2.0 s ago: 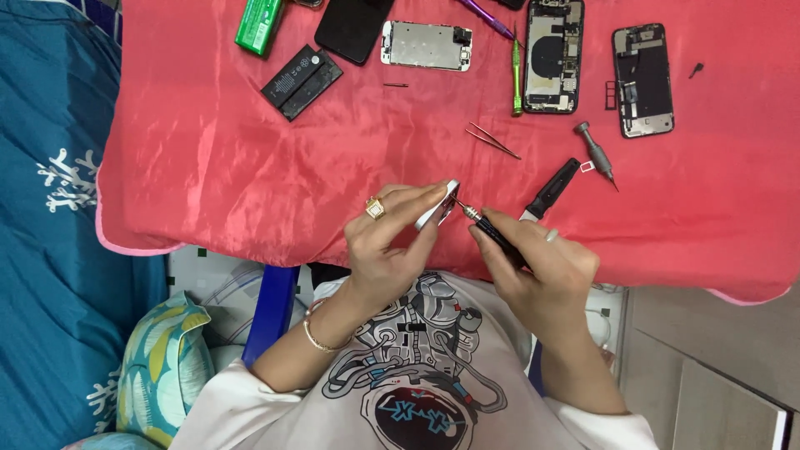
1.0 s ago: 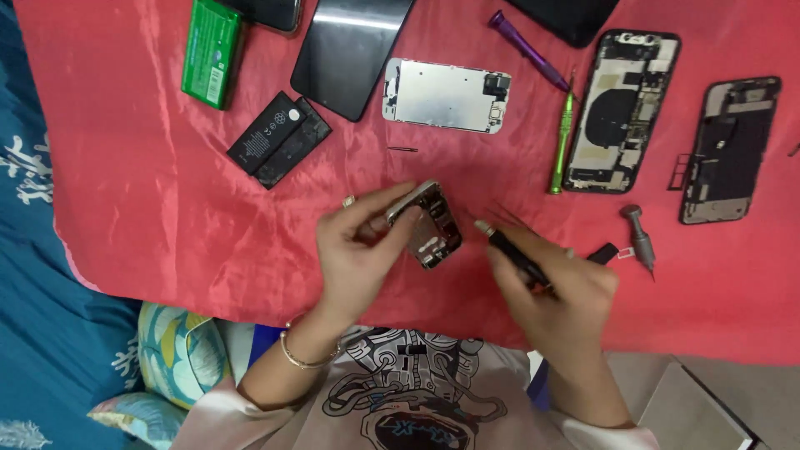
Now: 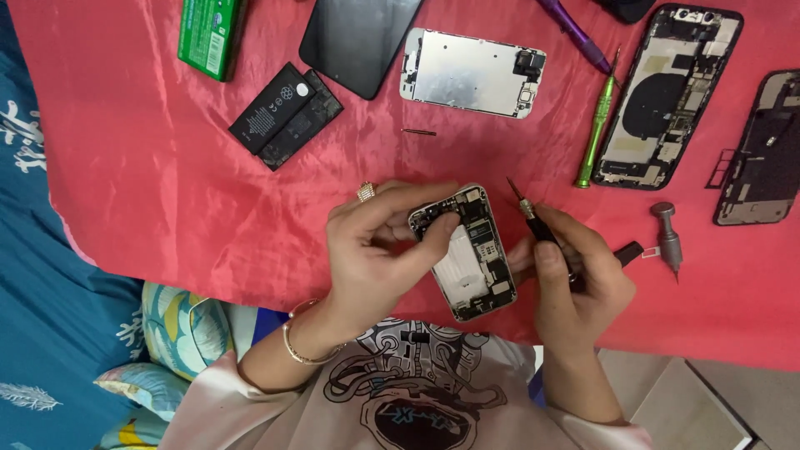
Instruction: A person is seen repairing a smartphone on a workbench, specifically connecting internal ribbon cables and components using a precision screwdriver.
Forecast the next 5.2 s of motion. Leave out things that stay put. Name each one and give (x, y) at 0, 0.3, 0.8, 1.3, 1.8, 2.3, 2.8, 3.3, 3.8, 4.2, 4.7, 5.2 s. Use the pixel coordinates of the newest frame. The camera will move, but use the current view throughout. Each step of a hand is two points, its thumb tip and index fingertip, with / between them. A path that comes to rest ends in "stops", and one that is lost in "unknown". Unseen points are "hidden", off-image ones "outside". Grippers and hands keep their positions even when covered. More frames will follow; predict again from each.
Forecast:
small opened white phone chassis: (464, 252) (462, 263) (460, 271) (440, 216) stops
black precision screwdriver with silver collar: (542, 234) (542, 248) (551, 263) (539, 187) (519, 151) (492, 140) (489, 143) (501, 230) (507, 281) (519, 316) (519, 331) (524, 327)
left hand: (455, 216)/(450, 192) (453, 224)/(446, 201) (456, 231)/(452, 210) (443, 185)/(442, 159) (448, 155)/(448, 132) (439, 139)/(438, 126) (426, 140)/(428, 124) (437, 189)/(440, 171) (443, 263)/(443, 242) (443, 283)/(448, 272) (448, 298)/(450, 291) (447, 308)/(449, 298)
right hand: (548, 242)/(544, 212) (550, 256)/(548, 223) (558, 270)/(552, 235) (538, 187)/(532, 165) (515, 154)/(512, 125) (488, 147)/(493, 121) (490, 147)/(489, 125) (502, 232)/(505, 224) (503, 279)/(503, 274) (509, 312)/(519, 302) (521, 313)/(522, 315) (506, 325)/(528, 312)

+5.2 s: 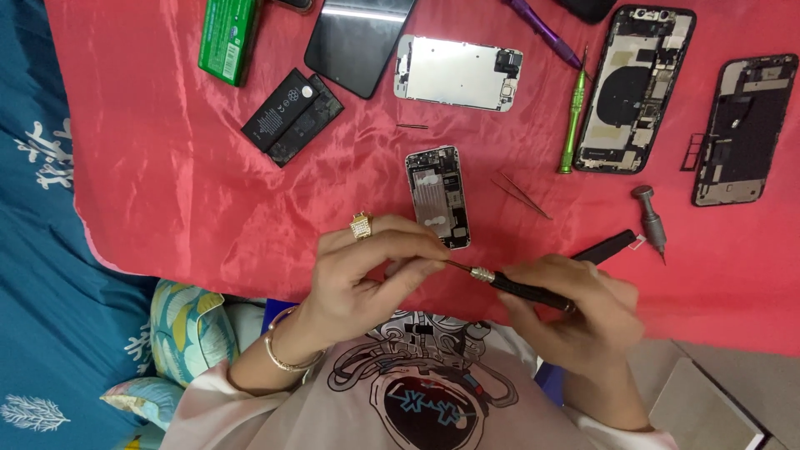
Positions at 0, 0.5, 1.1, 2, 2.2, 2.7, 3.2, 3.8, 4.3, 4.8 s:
black precision screwdriver with silver collar: (515, 286) (516, 280) (513, 279) (495, 199) (489, 188) (479, 185) (492, 219) (510, 240) (511, 243) (512, 249)
left hand: (441, 262)/(443, 252) (436, 253)/(439, 238) (437, 255)/(440, 242) (427, 180)/(408, 140) (428, 179)/(407, 136) (411, 165)/(405, 136) (415, 199)/(420, 184) (434, 219)/(440, 204) (440, 224)/(443, 209) (442, 231)/(444, 216)
right hand: (499, 287)/(518, 271) (498, 282)/(517, 265) (498, 280)/(513, 261) (493, 195)/(490, 185) (486, 186)/(486, 173) (478, 181)/(477, 173) (483, 221)/(493, 209) (506, 241)/(510, 227) (499, 251)/(509, 234) (495, 257)/(508, 240)

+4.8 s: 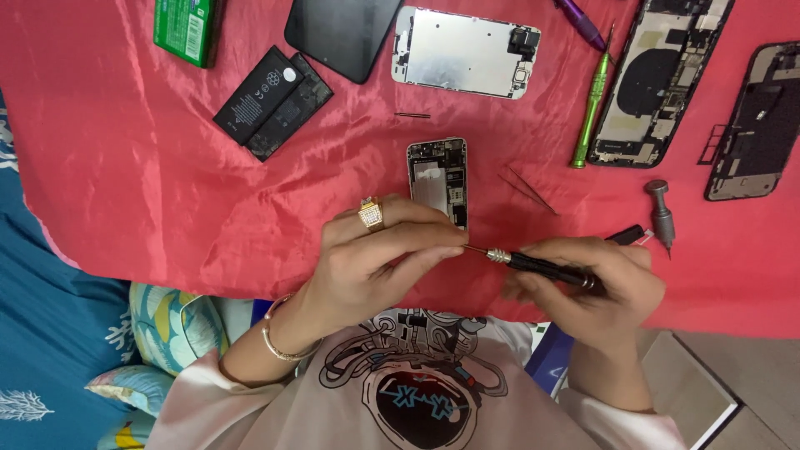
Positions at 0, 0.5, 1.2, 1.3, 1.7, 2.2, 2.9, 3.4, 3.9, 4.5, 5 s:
black precision screwdriver with silver collar: (532, 264) (537, 270) (537, 275) (538, 275) (545, 270) (516, 190) (494, 176) (491, 178) (494, 183) (493, 184) (492, 195)
left hand: (459, 252)/(462, 236) (464, 255)/(467, 241) (466, 267)/(470, 252) (466, 267)/(470, 252) (467, 259)/(461, 227) (429, 170)/(425, 150) (414, 153)/(416, 139) stops
right hand: (513, 272)/(528, 253) (519, 276)/(536, 256) (511, 281)/(530, 256) (511, 278)/(529, 260) (521, 275)/(533, 256) (503, 190)/(508, 174) (487, 171)/(493, 160) (487, 171)/(493, 161) (490, 173)/(495, 165) (487, 177)/(493, 167) (488, 192)/(493, 178)

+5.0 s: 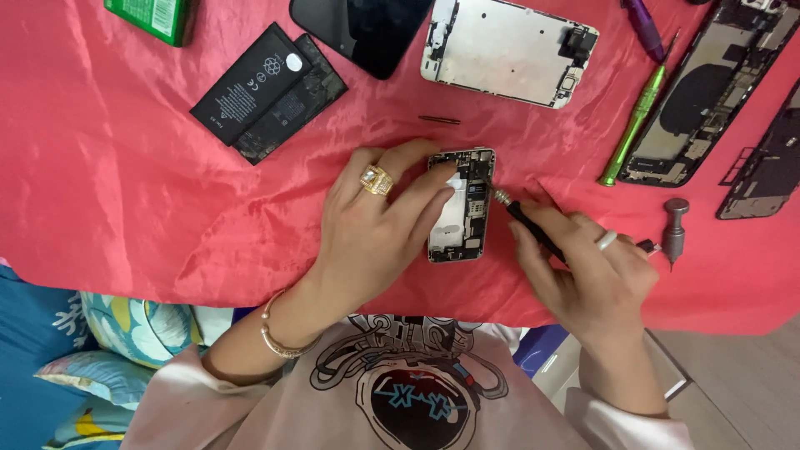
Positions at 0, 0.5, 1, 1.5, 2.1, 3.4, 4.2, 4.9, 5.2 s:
black precision screwdriver with silver collar: (529, 224) (542, 275) (568, 329) (573, 353) (590, 367) (589, 352) (588, 340) (549, 214) (536, 204)
left hand: (448, 182)/(449, 164) (476, 249)/(488, 228) (512, 336)/(515, 310) (528, 375)/(540, 364) (542, 387)/(553, 381) (551, 388)/(546, 368) (537, 369)/(538, 325) (456, 198)/(468, 171) (450, 189)/(460, 171)
right hand: (523, 219)/(533, 206) (527, 270)/(547, 258) (544, 325)/(575, 319) (543, 357)/(578, 342) (561, 366)/(589, 350) (580, 347)/(586, 332) (568, 342)/(584, 319) (535, 210)/(543, 199) (523, 198)/(529, 190)

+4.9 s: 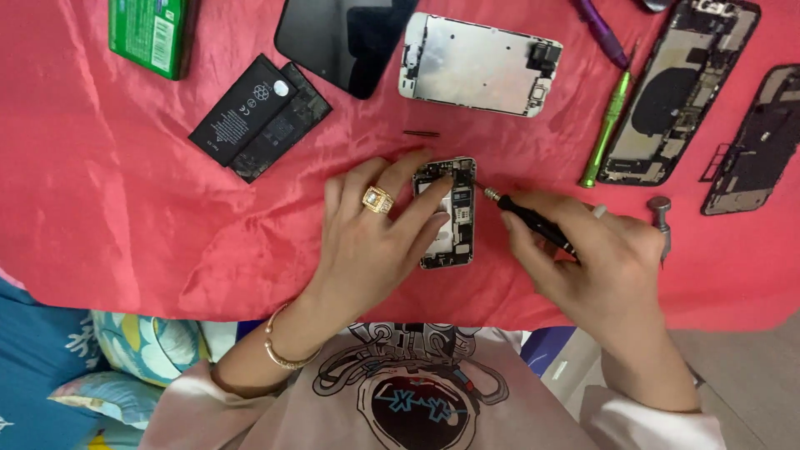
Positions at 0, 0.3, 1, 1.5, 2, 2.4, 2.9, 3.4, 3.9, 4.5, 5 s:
black precision screwdriver with silver collar: (525, 215) (513, 207) (507, 206) (508, 219) (528, 267) (548, 293) (559, 306) (573, 320) (589, 324) (553, 240) (519, 219)
left hand: (440, 205)/(448, 179) (433, 196)/(440, 179) (430, 194)/(439, 179) (426, 196)/(427, 174) (448, 238)/(450, 223) (458, 262)/(466, 255) (475, 283)/(480, 276) (498, 304)/(500, 294) (500, 307)/(502, 295) (455, 205)/(451, 173) (452, 194)/(460, 173)
right hand: (512, 212)/(518, 201) (501, 201)/(506, 194) (496, 202)/(504, 192) (495, 216)/(501, 207) (509, 265)/(524, 255) (521, 284)/(542, 276) (533, 305)/(552, 289) (548, 329)/(564, 299) (563, 333)/(568, 305) (535, 227)/(548, 219) (504, 198)/(516, 190)

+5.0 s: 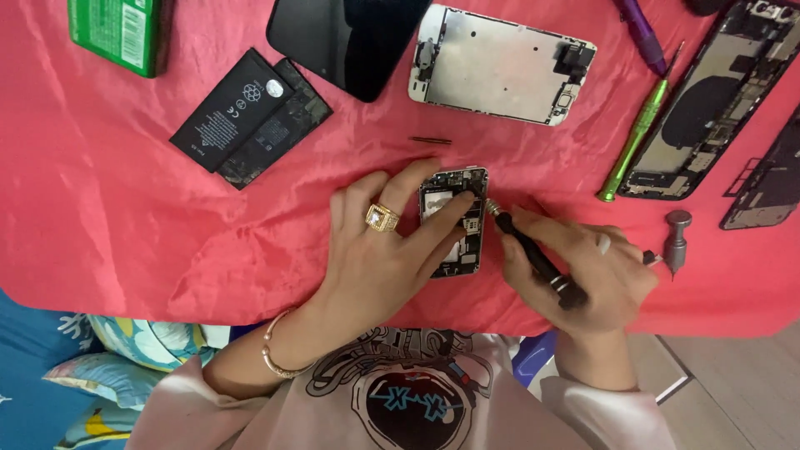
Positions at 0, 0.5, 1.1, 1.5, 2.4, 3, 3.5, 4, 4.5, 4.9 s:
black precision screwdriver with silver collar: (529, 250) (524, 248) (522, 248) (521, 248) (511, 243) (509, 245) (515, 244) (511, 240) (502, 247) (487, 232)
left hand: (457, 215)/(467, 195) (462, 212)/(468, 193) (461, 215)/(468, 193) (460, 216)/(467, 194) (454, 222)/(462, 197) (450, 223)/(457, 203) (447, 220)/(453, 202) (447, 223)/(435, 212) (448, 206)/(454, 202) (432, 203)/(445, 197)
right hand: (513, 225)/(528, 218) (506, 223)/(520, 221) (504, 225)/(520, 221) (505, 224)/(519, 223) (491, 223)/(508, 217) (491, 226)/(505, 219) (495, 224)/(509, 219) (478, 218)/(517, 222) (460, 252)/(502, 204) (573, 249)/(501, 232)

